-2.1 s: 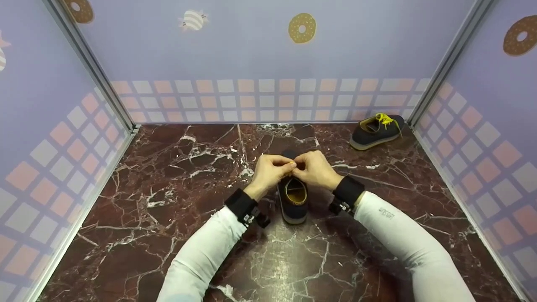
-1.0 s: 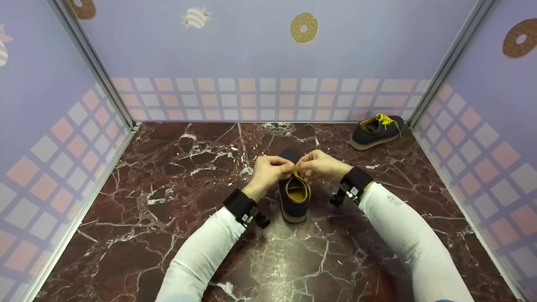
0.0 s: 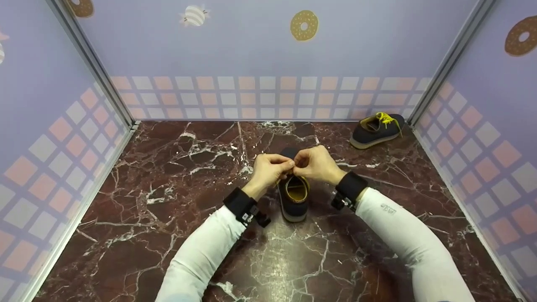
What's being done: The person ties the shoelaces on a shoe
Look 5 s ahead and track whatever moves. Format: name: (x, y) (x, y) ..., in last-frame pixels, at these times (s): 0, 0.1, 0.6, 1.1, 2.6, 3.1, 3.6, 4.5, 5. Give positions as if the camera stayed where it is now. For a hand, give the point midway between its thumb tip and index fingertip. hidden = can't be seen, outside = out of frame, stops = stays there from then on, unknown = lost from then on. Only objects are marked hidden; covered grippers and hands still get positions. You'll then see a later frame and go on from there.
left hand: (291, 159) (291, 160) (291, 159) (291, 159) (290, 165) (290, 166) (289, 164) (284, 164) (281, 169)
right hand: (291, 164) (292, 163) (292, 163) (294, 166) (292, 166) (292, 168) (295, 162) (298, 162) (302, 174)

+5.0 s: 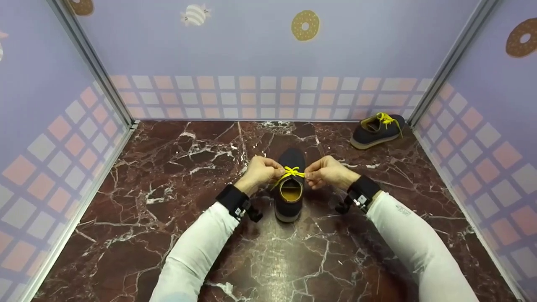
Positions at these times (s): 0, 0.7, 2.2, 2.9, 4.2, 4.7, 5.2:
dark sneaker with yellow laces: (290, 185) (291, 187) (278, 177) (270, 166) (266, 162) stops
left hand: (282, 170) (282, 164) (269, 155) (261, 144) (257, 138) (265, 129) (293, 148)
right hand: (302, 175) (301, 169) (278, 157) (271, 143) (264, 141) (275, 134) (298, 126)

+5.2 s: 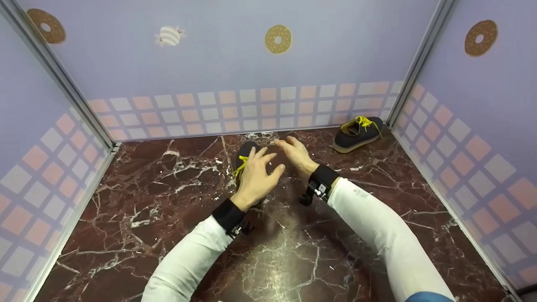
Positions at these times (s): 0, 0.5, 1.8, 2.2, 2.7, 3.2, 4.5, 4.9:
dark sneaker with yellow laces: (358, 134) (358, 134) (358, 132) (358, 133) (359, 132) (352, 137) (329, 150) (320, 156)
left hand: (276, 157) (289, 176) (294, 181) (292, 181) (293, 181) (291, 178) (290, 175) (288, 172)
right hand: (280, 135) (304, 124) (338, 129) (337, 136) (342, 137) (338, 141) (319, 159) (312, 165)

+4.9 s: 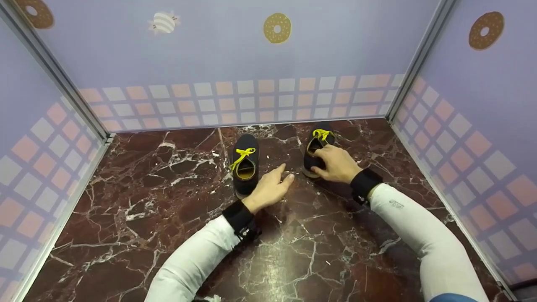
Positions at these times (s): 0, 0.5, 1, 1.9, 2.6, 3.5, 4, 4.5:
dark sneaker with yellow laces: (318, 150) (308, 157) (296, 167) (290, 180) (289, 185) stops
left hand: (286, 166) (283, 163) (280, 162) (281, 174) (282, 162) (278, 160) (284, 155) (284, 154)
right hand: (310, 160) (302, 171) (295, 184) (290, 200) (293, 160) stops

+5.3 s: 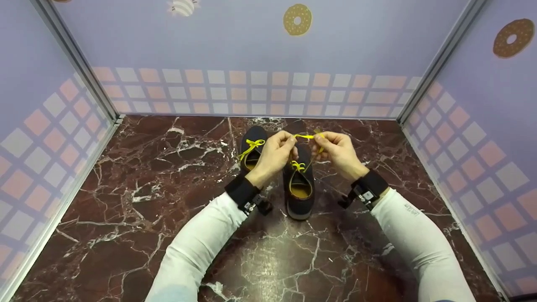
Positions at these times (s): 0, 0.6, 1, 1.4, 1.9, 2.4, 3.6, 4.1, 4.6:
left hand: (293, 138) (299, 136) (306, 141) (309, 145) (302, 141) (301, 139) (302, 140) (299, 139) (295, 143)
right hand: (310, 136) (308, 127) (305, 129) (304, 130) (302, 133) (306, 149) (298, 146) (307, 140) (317, 140)

